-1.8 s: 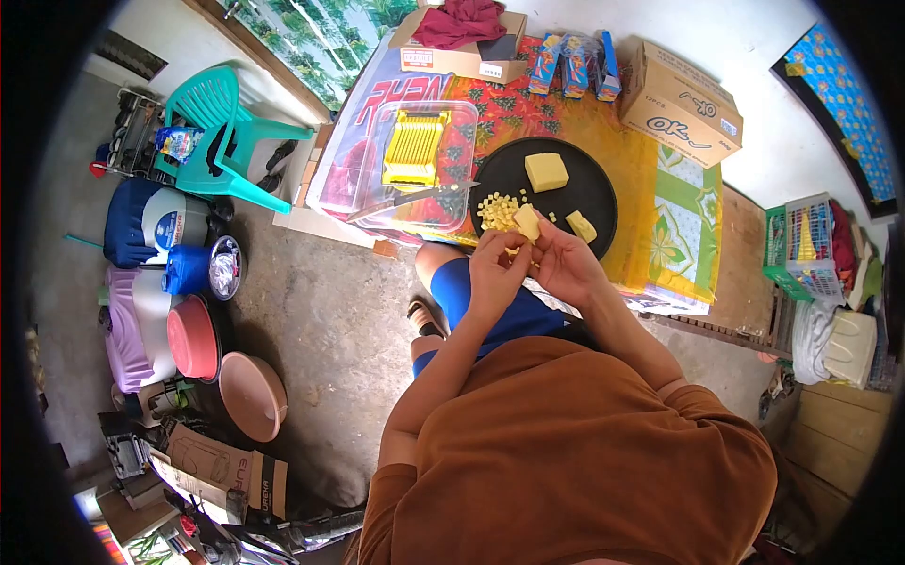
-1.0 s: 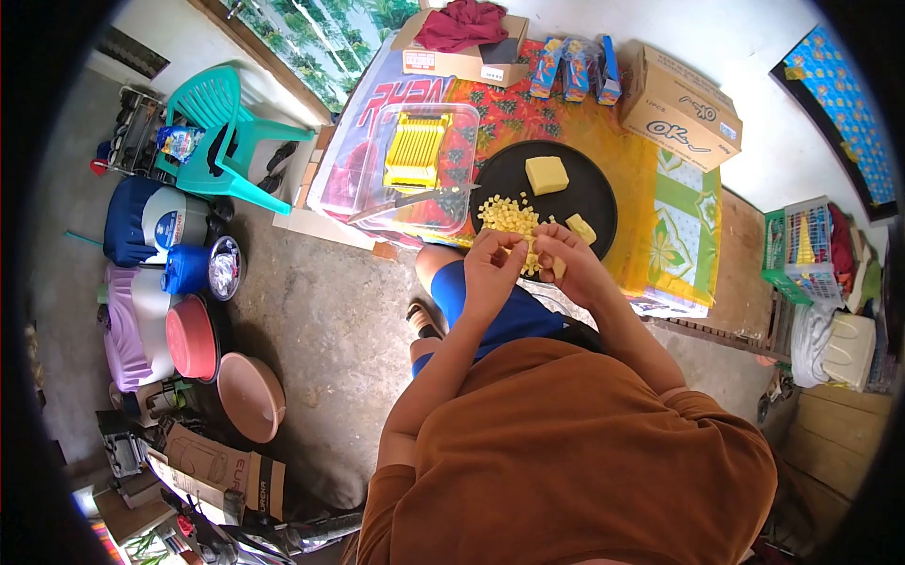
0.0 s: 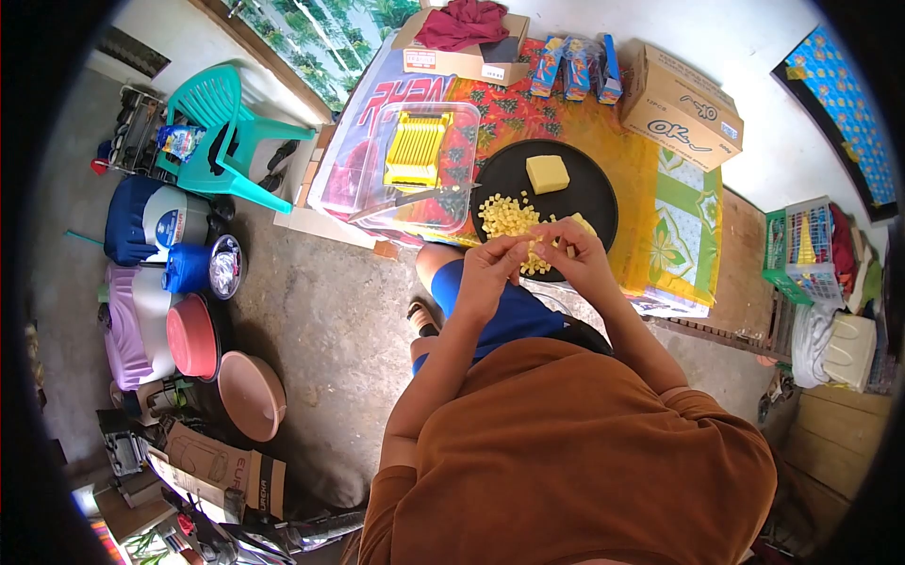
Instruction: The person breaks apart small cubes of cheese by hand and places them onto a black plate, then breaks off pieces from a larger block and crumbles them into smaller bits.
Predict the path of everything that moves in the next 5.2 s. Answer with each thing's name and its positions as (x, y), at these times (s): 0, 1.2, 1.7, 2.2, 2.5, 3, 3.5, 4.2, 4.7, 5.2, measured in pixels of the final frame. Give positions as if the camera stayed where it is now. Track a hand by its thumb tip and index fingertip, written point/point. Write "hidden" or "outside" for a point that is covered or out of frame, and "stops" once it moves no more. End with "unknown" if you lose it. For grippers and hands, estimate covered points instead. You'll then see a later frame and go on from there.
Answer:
small chunk of pre-cut yellow cheese: (552, 246) (550, 254) (552, 259) (562, 243) (557, 231) (548, 238) (546, 244) (562, 251) (560, 260) (560, 263)
left hand: (523, 247)/(530, 242) (533, 252)/(536, 259) (534, 254)/(541, 257) (509, 239)/(531, 236) (509, 237)/(531, 234) (537, 245)/(536, 250) (530, 250)/(532, 254) (539, 255)/(535, 250) (546, 261)/(540, 251) (548, 264)/(541, 250)
right hand: (539, 249)/(533, 237) (540, 261)/(537, 245) (539, 270)/(537, 248) (570, 232)/(560, 219) (568, 229)/(561, 215) (558, 239)/(556, 219) (554, 242)/(546, 227) (558, 232)/(548, 237) (553, 243)/(549, 257) (553, 247)/(548, 262)

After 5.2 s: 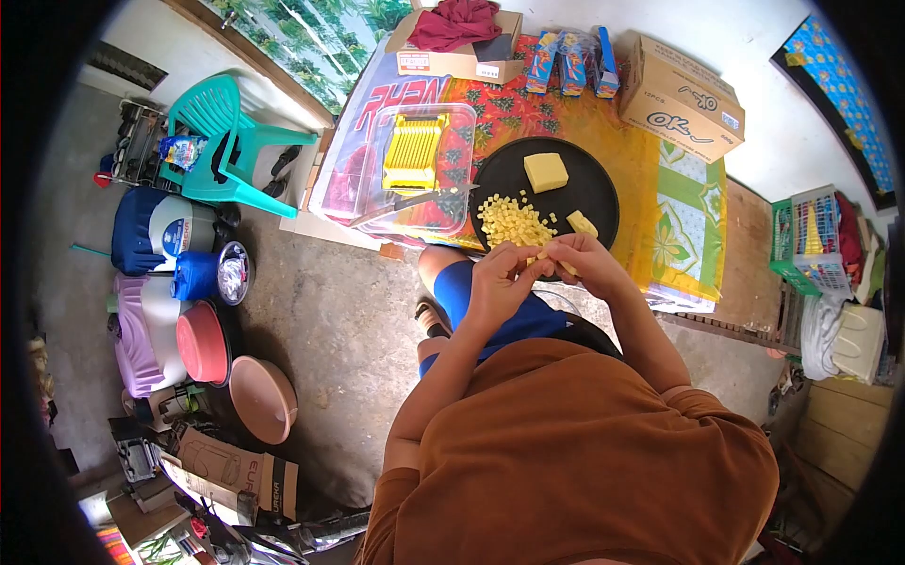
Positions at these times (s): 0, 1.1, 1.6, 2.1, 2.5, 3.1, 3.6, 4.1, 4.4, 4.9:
left hand: (544, 266)/(537, 252) (506, 243)/(513, 245) (506, 245)/(516, 249) (499, 242)/(521, 251) (494, 249)/(503, 228) (499, 253)/(505, 223) (499, 259)/(499, 215) (494, 254)/(493, 213) (493, 246)/(513, 238) (503, 250)/(515, 248)
right hand: (549, 249)/(545, 263) (545, 257)/(546, 239) (528, 261)/(524, 242) (527, 250)/(528, 243) (527, 257)/(528, 250) (525, 260)/(520, 246) (523, 262)/(516, 247) (518, 263)/(513, 248) (522, 255)/(517, 240) (524, 257)/(513, 238)

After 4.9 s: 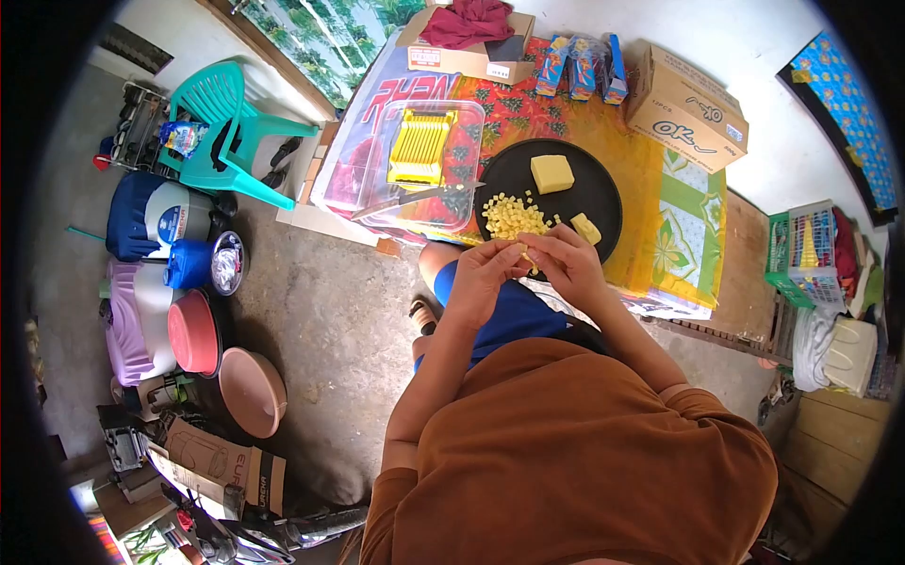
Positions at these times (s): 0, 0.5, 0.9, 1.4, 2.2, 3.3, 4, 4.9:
small chunk of pre-cut yellow cheese: hidden (551, 260) (555, 261) (554, 261) (549, 259) hidden (541, 241) (558, 242)
left hand: (513, 247)/(524, 246) (520, 253)/(527, 246) (522, 253)/(533, 248) (518, 254)/(531, 249) (517, 247)/(525, 245) (489, 243)/(497, 242) (500, 243)/(510, 244) (531, 239)/(535, 254)
right hand: (534, 255)/(524, 235) (537, 261)/(529, 239) (541, 264)/(533, 244) (540, 265)/(531, 246) (534, 261)/(524, 233) (545, 248)/(548, 231) (549, 244)/(541, 218) (567, 234)/(554, 223)

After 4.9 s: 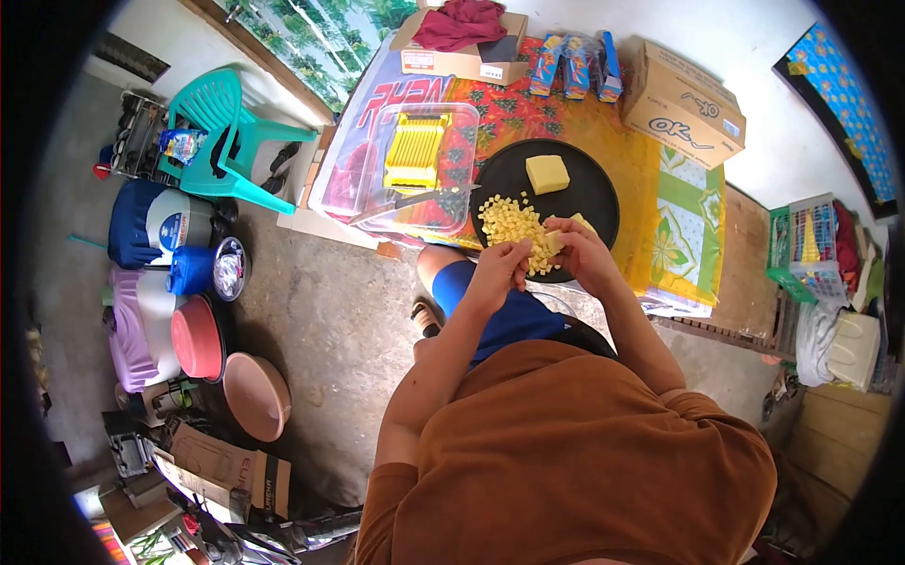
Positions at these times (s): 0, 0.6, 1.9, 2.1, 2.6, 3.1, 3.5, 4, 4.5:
small chunk of pre-cut yellow cheese: (553, 243) (561, 241) (568, 253) (572, 250) (573, 252) (570, 257) (571, 254) (563, 252) (574, 250)
left hand: (525, 241)/(530, 256) (547, 231)/(547, 248) (545, 240)/(543, 253) (543, 239)/(542, 252) (544, 248)/(546, 246) (533, 245)/(540, 245) (538, 247)/(542, 247) (550, 252)/(551, 249) (545, 249)/(550, 252)
right hand: (562, 235)/(549, 224) (566, 245)/(563, 231) (554, 254)/(555, 240) (558, 252)/(559, 241) (560, 252)/(558, 242) (565, 242)/(556, 244) (567, 240)/(557, 238) (561, 247)/(559, 248) (557, 256)/(554, 246)

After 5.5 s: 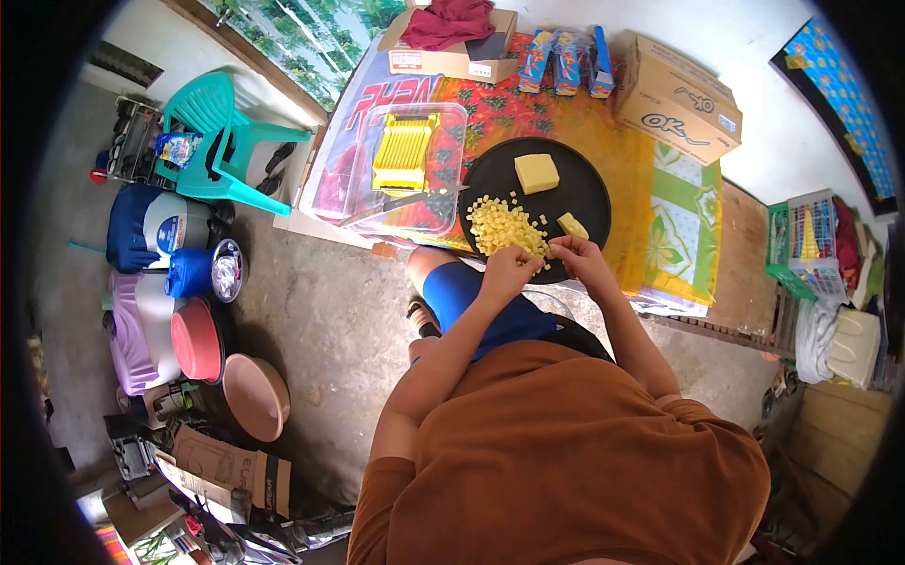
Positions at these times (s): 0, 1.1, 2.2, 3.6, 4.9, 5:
small chunk of pre-cut yellow cheese: hidden (553, 255) hidden (532, 248) stops
left hand: (540, 262)/(529, 264) (491, 226)/(527, 235) (515, 243)/(511, 218) (520, 255)/(518, 249) stops
right hand: (554, 247)/(551, 245) (534, 247)/(535, 240) (527, 239)/(522, 233) (529, 250)/(523, 245) stops

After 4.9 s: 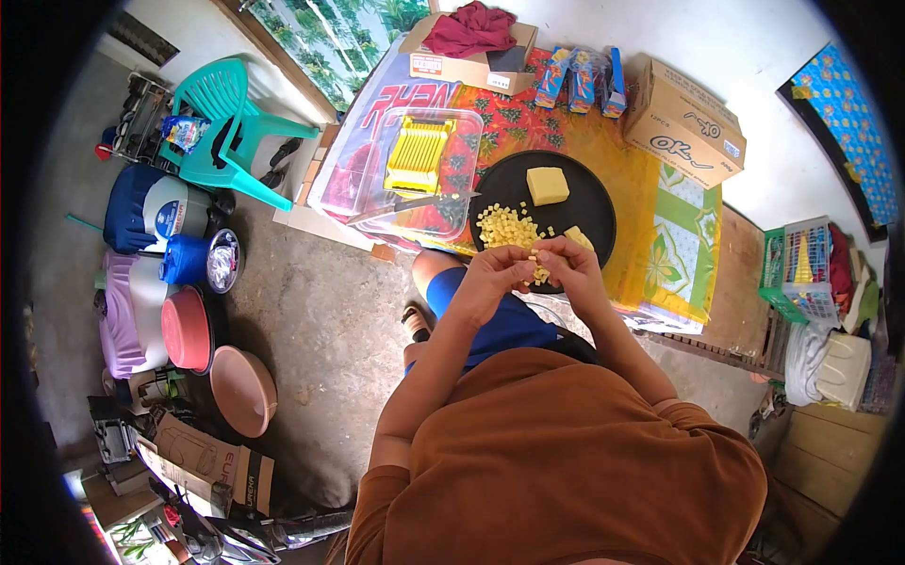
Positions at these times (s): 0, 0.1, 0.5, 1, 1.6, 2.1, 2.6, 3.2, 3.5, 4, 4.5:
small chunk of pre-cut yellow cheese: (542, 260) (542, 260) (552, 263) (563, 263) (545, 257) (539, 257) (536, 259) (533, 254) (539, 259) (563, 257) (562, 247)
left hand: (527, 263)/(531, 258) (529, 264)/(531, 259) (531, 265)/(534, 263) (526, 256)/(538, 260) (507, 250)/(520, 251) (507, 258)/(524, 251) (528, 258)/(530, 254) (518, 252)/(525, 251) (521, 254)/(527, 257) (523, 252)/(526, 258) (526, 239)/(522, 232)
right hand: (543, 253)/(535, 250) (540, 259)/(532, 255) (538, 266)/(535, 258) (542, 260)/(542, 252) (554, 253)/(546, 236) (547, 260)/(542, 244) (548, 257)/(542, 244) (542, 261)/(537, 244) (534, 269)/(541, 255) (544, 260)/(547, 247) (548, 250)/(549, 241)

